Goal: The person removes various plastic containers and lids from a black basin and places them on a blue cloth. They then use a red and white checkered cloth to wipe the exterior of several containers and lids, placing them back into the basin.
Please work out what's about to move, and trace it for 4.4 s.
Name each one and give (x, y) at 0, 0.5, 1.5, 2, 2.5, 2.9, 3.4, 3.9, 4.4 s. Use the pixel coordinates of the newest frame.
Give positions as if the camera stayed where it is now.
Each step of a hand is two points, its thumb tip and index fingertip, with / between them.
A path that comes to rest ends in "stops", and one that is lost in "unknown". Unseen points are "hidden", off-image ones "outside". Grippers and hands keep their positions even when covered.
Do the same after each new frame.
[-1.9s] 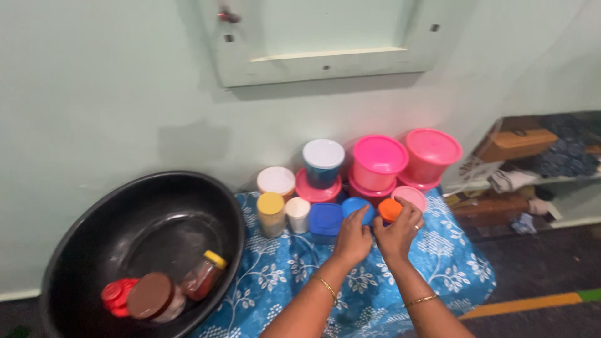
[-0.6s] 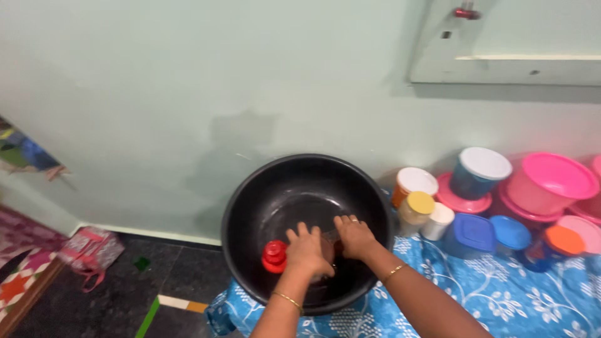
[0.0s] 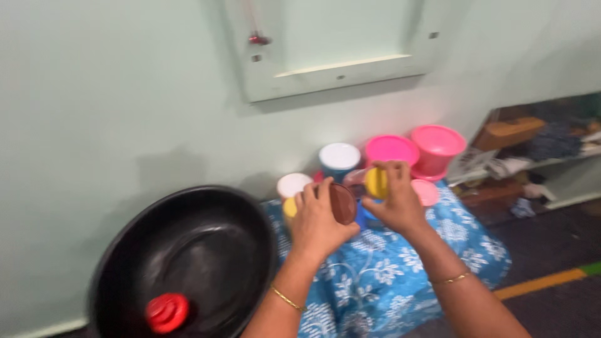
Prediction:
clear jar with brown lid: (336, 206) (462, 221) (431, 223) stops
small jar with yellow lid and reddish contents: (368, 182) (472, 190) (448, 193) stops
red plastic container: (166, 312) (166, 312) (166, 312) (166, 312) (167, 317) (205, 260) (368, 224) (377, 227) (384, 229)
left hand: (354, 229)/(328, 180) (463, 238)/(459, 200) (403, 204)/(388, 169) (236, 245)/(207, 211) (138, 297)/(128, 264) (197, 263)/(191, 240) (352, 241)/(349, 221) (379, 244)/(374, 221) (281, 228)/(270, 214)
right hand: (366, 201)/(377, 163) (466, 203)/(480, 175) (394, 193)/(396, 165) (233, 239)/(227, 210) (154, 321)/(156, 300) (202, 266)/(200, 248) (359, 236)/(371, 210) (377, 230)/(377, 219) (278, 244)/(278, 239)

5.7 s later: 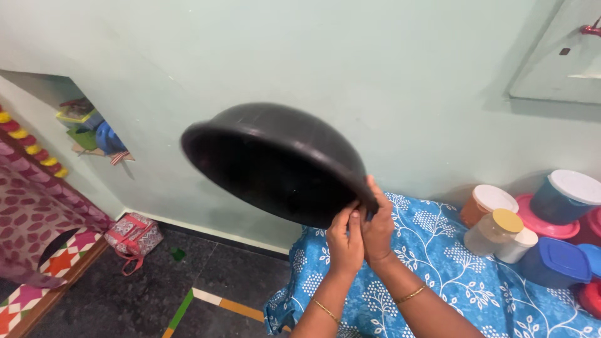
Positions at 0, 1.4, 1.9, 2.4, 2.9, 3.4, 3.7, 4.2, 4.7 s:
black plastic basin: (277, 164) (361, 223) (361, 217) (387, 216) (387, 216) (387, 216) (387, 216) (387, 216) hidden
left hand: (354, 213)/(356, 199) (464, 256)/(447, 236) (446, 304)/(423, 270) (417, 324)/(394, 293) outside outside outside unknown
right hand: (360, 201)/(374, 186) (461, 243)/(475, 230) (443, 249)/(452, 235) (408, 255)/(414, 243) outside/(416, 325) outside outside unknown

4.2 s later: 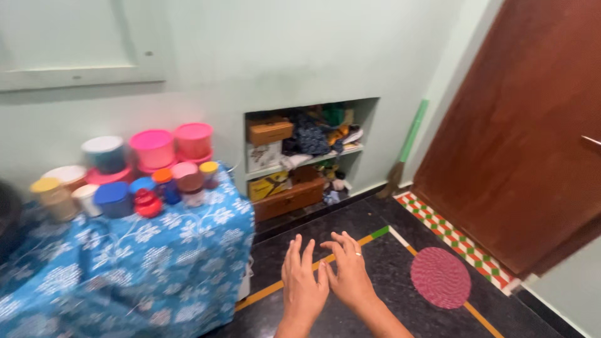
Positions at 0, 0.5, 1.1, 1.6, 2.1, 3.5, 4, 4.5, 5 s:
brown wooden door: (521, 141) (521, 141) (521, 141) (521, 141) (521, 141) (511, 95) (514, 92) (524, 88) (540, 84)
red and white checkered cloth: hidden hidden hidden hidden hidden hidden (583, 119) outside outside
left hand: (322, 265)/(310, 242) (389, 218)/(386, 202) (440, 198)/(432, 177) (518, 176)/(515, 156) (541, 138)/(542, 127) outside outside/(580, 71) (597, 94)/(576, 73) outside/(593, 73)
right hand: (324, 265)/(325, 246) (392, 215)/(397, 202) (441, 186)/(446, 176) (519, 162)/(523, 153) (558, 126)/(565, 117) outside (587, 107)/(580, 105) outside outside

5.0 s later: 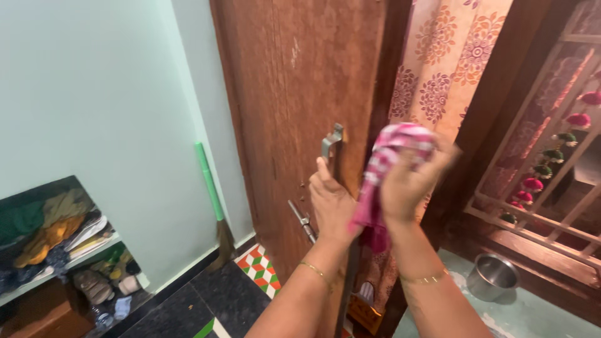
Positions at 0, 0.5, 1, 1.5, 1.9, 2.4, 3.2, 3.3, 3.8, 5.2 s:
brown wooden door: (300, 150) (323, 136) (332, 137) (366, 158) (366, 158) (366, 158) hidden hidden hidden hidden
red and white checkered cloth: (390, 178) (405, 188) (420, 239) (368, 207) outside outside hidden hidden hidden hidden
left hand: (372, 186)/(317, 159) (397, 192)/(373, 154) (402, 229)/(404, 175) (338, 237)/(334, 219) outside unknown
right hand: (408, 144)/(430, 134) (395, 165)/(438, 153) (426, 204)/(460, 189) (367, 195)/(393, 174) outside/(181, 307) outside unknown

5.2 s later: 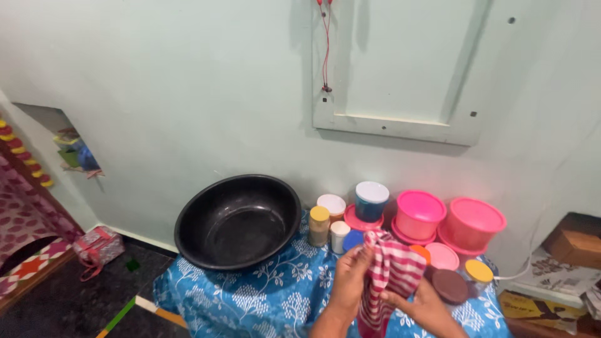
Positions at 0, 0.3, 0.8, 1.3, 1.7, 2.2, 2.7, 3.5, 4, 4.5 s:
red and white checkered cloth: (390, 277) (369, 254) (340, 236) (369, 216) (413, 194) (425, 219) (355, 199) (298, 190) (318, 173) (322, 159)
teal container with white lid: (371, 201) (371, 201) (371, 201) (371, 201) (369, 201) (372, 193) (342, 183) (298, 175) (314, 167) (316, 169)
left hand: (372, 250)/(381, 249) (342, 228)/(344, 226) (308, 204)/(323, 208) (322, 203)/(341, 209) (374, 214)/(358, 199) (387, 201)/(357, 184) (351, 197)/(334, 169) (306, 183)/(283, 160) (325, 179)/(298, 150) (330, 182)/(304, 151)
right hand: (386, 292)/(389, 263) (385, 247)/(383, 239) (363, 233)/(365, 223) (392, 216)/(395, 202) (421, 201)/(436, 185) (444, 204)/(445, 196) (346, 194)/(352, 180) (299, 194)/(291, 173) (320, 175)/(312, 159) (327, 171)/(319, 155)

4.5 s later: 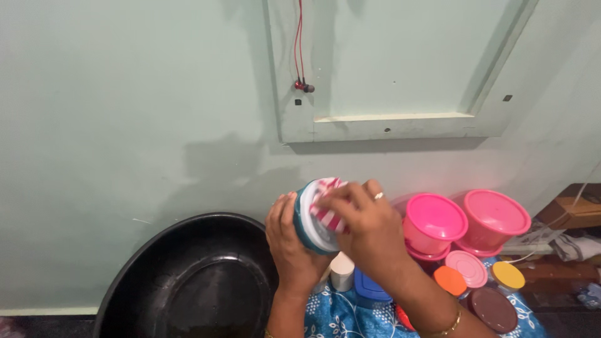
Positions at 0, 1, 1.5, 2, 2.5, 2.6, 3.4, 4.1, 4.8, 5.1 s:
red and white checkered cloth: (331, 207) (329, 208) (316, 207) (268, 221) (244, 256) (250, 264) (203, 283) (187, 289) (185, 255) (155, 243)
teal container with white lid: (317, 219) (311, 232) (297, 246) (236, 270) (141, 296) (136, 299) (125, 309) (129, 297) (147, 300) (131, 308)
left hand: (345, 236)/(294, 197) (343, 249)/(291, 201) (331, 263)/(276, 209) (287, 280)/(225, 229) (211, 305)/(143, 252) (207, 308)/(140, 253) (203, 303)/(135, 268) (200, 290)/(165, 262) (215, 291)/(172, 274) (202, 301)/(149, 282)
right hand: (342, 224)/(325, 202) (337, 213)/(322, 204) (327, 211)/(307, 209) (281, 222)/(259, 225) (241, 251)/(220, 240) (235, 247)/(225, 234) (189, 249)/(188, 229) (178, 303)/(168, 278) (185, 272)/(166, 269) (165, 261)/(146, 263)

